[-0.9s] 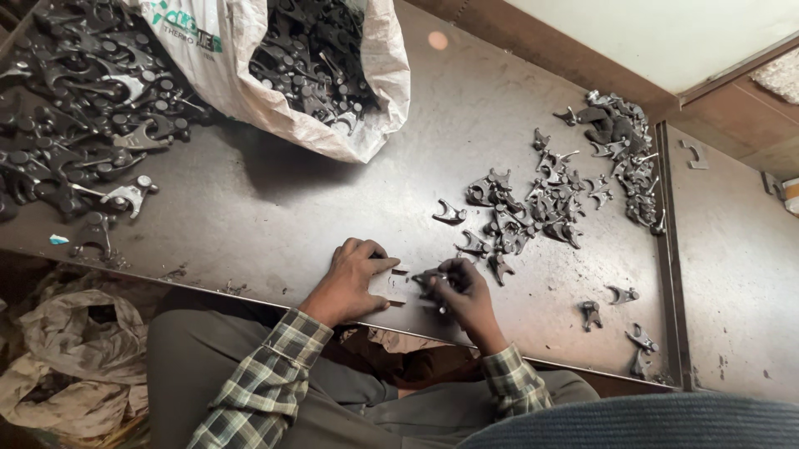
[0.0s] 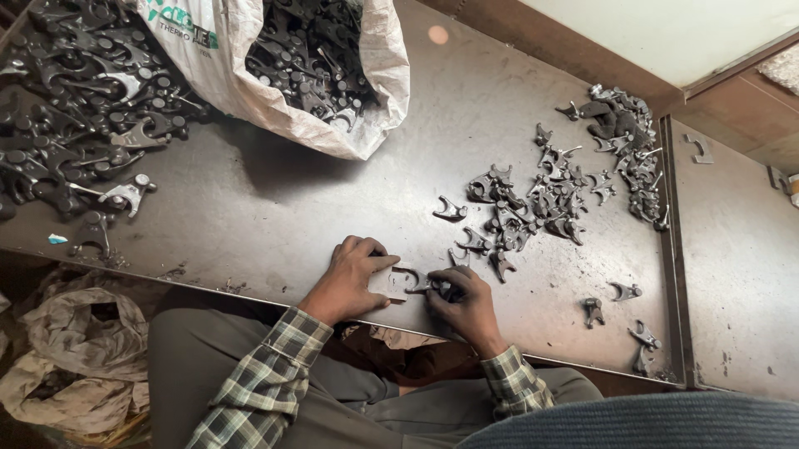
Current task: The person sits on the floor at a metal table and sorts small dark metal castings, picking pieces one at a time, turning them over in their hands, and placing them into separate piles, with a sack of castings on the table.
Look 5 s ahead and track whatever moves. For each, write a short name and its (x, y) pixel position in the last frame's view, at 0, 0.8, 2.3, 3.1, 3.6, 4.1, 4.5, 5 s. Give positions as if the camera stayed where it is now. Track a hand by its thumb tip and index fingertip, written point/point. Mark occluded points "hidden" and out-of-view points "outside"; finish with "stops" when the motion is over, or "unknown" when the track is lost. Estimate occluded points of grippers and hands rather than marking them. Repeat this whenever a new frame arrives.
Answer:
bunch of dark metal fork castings: (428, 284) (424, 285) (472, 281) (441, 293) (472, 294) (663, 295) hidden hidden
small dark fork casting: (458, 261) (458, 261) (452, 268) (418, 285) (468, 310) hidden hidden hidden
right hand: (431, 293)/(432, 276) (424, 294)/(424, 276) (455, 285)/(460, 265) (426, 300)/(422, 282) (473, 265)/(463, 251) (704, 249)/(693, 234) (405, 143)/(433, 105) (484, 252)/(495, 236)

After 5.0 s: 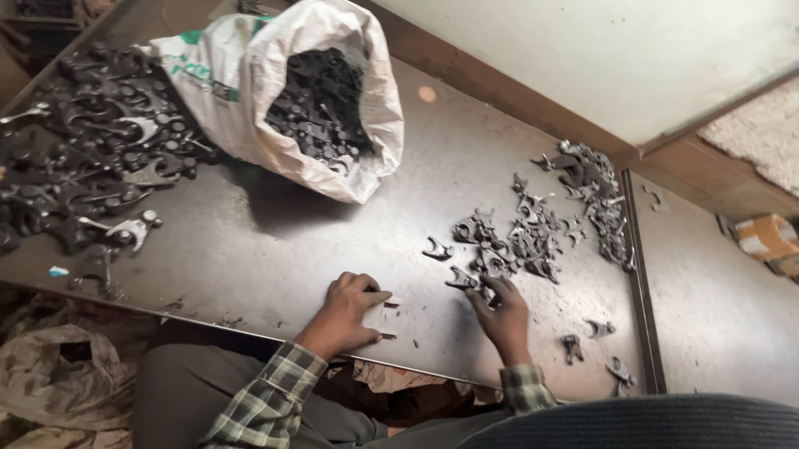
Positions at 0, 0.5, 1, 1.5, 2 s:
small dark fork casting: (464, 281) (411, 317) (404, 318) hidden hidden
small dark fork casting: (438, 251) (438, 251) (438, 251) (438, 251) (410, 320)
right hand: (471, 292)/(481, 277) (419, 328)/(424, 308) (409, 329)/(414, 312) (439, 264)/(449, 248) (414, 332)/(418, 312)

